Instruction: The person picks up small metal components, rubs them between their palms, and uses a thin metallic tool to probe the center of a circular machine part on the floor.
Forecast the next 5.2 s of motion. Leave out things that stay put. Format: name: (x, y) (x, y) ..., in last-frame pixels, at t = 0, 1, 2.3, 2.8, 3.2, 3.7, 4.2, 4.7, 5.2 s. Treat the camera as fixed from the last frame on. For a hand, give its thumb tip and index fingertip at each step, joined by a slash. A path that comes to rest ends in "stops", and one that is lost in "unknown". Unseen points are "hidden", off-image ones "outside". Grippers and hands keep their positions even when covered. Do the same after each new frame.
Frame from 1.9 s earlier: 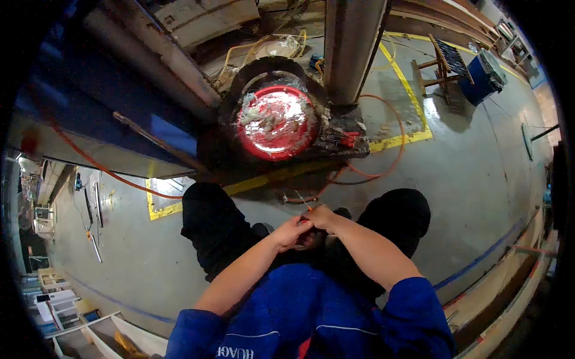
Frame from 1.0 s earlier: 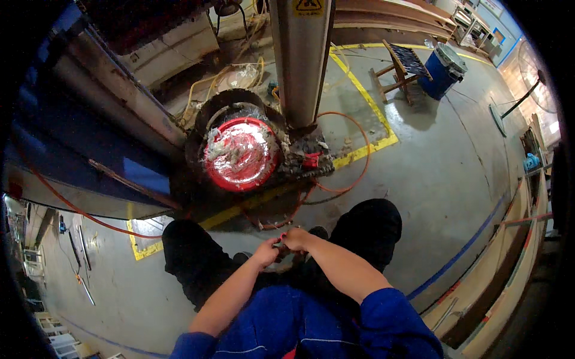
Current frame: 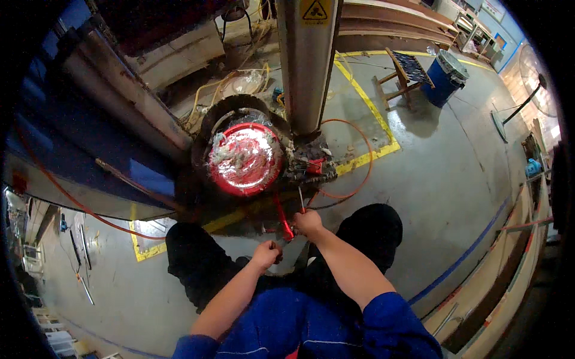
small metal component: (274, 246) hidden (266, 234) (259, 233) (256, 263) (258, 263) (260, 274) hidden hidden
left hand: (278, 250)/(279, 249) (269, 242)/(272, 241) (264, 234)/(263, 233) (259, 239)/(257, 235) (258, 264)/(250, 263) (259, 267)/(252, 264) (267, 279)/(262, 261) (311, 296)/(313, 272) (284, 282)/(267, 232)
right hand: (297, 216)/(300, 221) (294, 183)/(298, 179) (270, 227)/(271, 225) (262, 236)/(262, 227) (261, 274)/(262, 261) (264, 274)/(266, 265) (262, 221)/(255, 228) (234, 229)/(238, 219) (238, 239)/(230, 220)

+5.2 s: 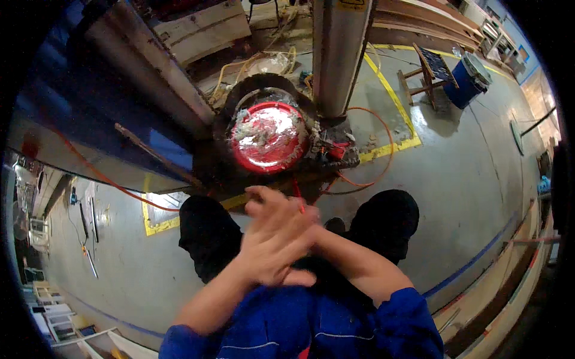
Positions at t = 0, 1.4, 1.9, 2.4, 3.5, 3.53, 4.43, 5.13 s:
left hand: (301, 260)/(288, 206) (303, 300)/(290, 197) (298, 278)/(312, 225) (224, 246)/(254, 165) (264, 253)/(267, 166) (257, 248)/(269, 168) (274, 175)/(259, 145) (221, 202)/(294, 181)
right hand: (256, 213)/(248, 195) (332, 273)/(294, 211) (322, 263)/(307, 195) (266, 258)/(271, 143) (285, 239)/(291, 145) (280, 240)/(291, 143) (333, 208)/(276, 176) (291, 164)/(321, 114)

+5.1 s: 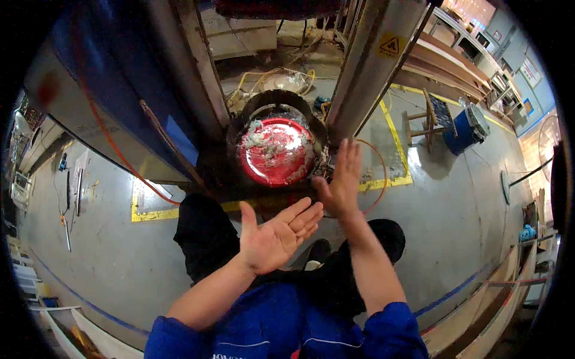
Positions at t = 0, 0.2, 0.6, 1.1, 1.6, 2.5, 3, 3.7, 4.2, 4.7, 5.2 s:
left hand: (244, 201)/(311, 197) (227, 189)/(287, 180) (239, 229)/(279, 169) (256, 212)/(256, 212) (238, 191)/(261, 184) (203, 189)/(199, 191) (204, 222)/(213, 228) (155, 126)/(150, 119) (151, 129)/(153, 122) (153, 130)/(154, 127) (152, 131)/(154, 127)
right hand: (309, 182)/(345, 143) (340, 186)/(378, 131) (323, 188)/(309, 181) (413, 342)/(239, 335) (302, 303)/(259, 233) (297, 233)/(306, 214) (296, 235)/(301, 218) stops

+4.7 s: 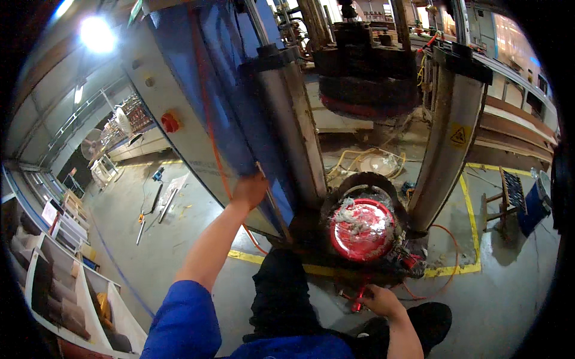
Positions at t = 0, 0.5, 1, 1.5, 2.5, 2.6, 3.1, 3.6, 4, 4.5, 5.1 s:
left hand: (260, 186)/(262, 184) (259, 187)/(261, 184) (258, 185)/(259, 184) (285, 139)/(279, 139) (291, 105)/(283, 104) (291, 104)/(283, 102) (280, 109)/(271, 106) (295, 246)/(288, 239) (296, 249)/(290, 251) (297, 249)/(292, 247) (299, 249)/(292, 244)
right hand: (360, 301)/(368, 290) (360, 302)/(368, 290) (359, 303)/(367, 290) (359, 305)/(368, 290) (356, 300)/(365, 290) (356, 300)/(365, 289) (350, 298)/(359, 287) (348, 298)/(356, 289) (355, 298)/(363, 287) (357, 301)/(366, 291) (357, 299)/(367, 291)

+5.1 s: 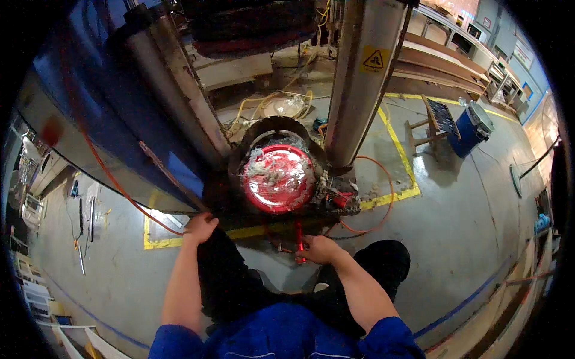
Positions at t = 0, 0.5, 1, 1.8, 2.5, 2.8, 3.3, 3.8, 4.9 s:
grey lump of dried sealant: hidden hidden hidden hidden (331, 185) (290, 231) (271, 263) (274, 261) (278, 266)
left hand: (218, 219)/(210, 216) (217, 221)/(210, 217) (213, 223)/(205, 219) (213, 223)/(205, 219) (219, 219)/(212, 214) (269, 227)/(276, 227) (271, 246)/(274, 252) (276, 251)/(278, 255) (265, 243)/(281, 243)
right hand: (298, 254)/(305, 242) (315, 185)/(334, 177) (319, 179)/(326, 178) (321, 176)/(325, 179) (328, 183)/(332, 187) (289, 231)/(294, 229) (318, 188)/(329, 190) (317, 185)/(320, 191) (270, 270)/(275, 237)

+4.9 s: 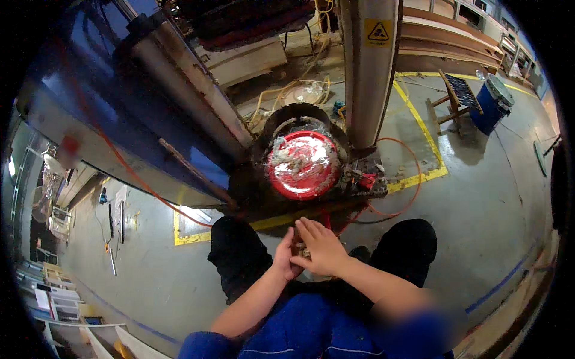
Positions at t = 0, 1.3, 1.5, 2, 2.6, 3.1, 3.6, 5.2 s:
grey lump of dried sealant: (304, 252) (295, 232) hidden hidden hidden hidden hidden hidden
left hand: (291, 229)/(307, 228) (287, 228)/(294, 224) (277, 183)/(287, 183) (309, 245)/(309, 234) (338, 255)/(342, 216) (293, 226)/(284, 210) (347, 267)/(341, 226) (348, 256)/(367, 226)
right hand: (295, 256)/(300, 222) (306, 236)/(307, 221) (313, 231)/(317, 218) (315, 248)/(321, 238) (331, 210)/(302, 216) (362, 198)/(323, 191) (371, 187)/(336, 181) (385, 189)/(370, 183)

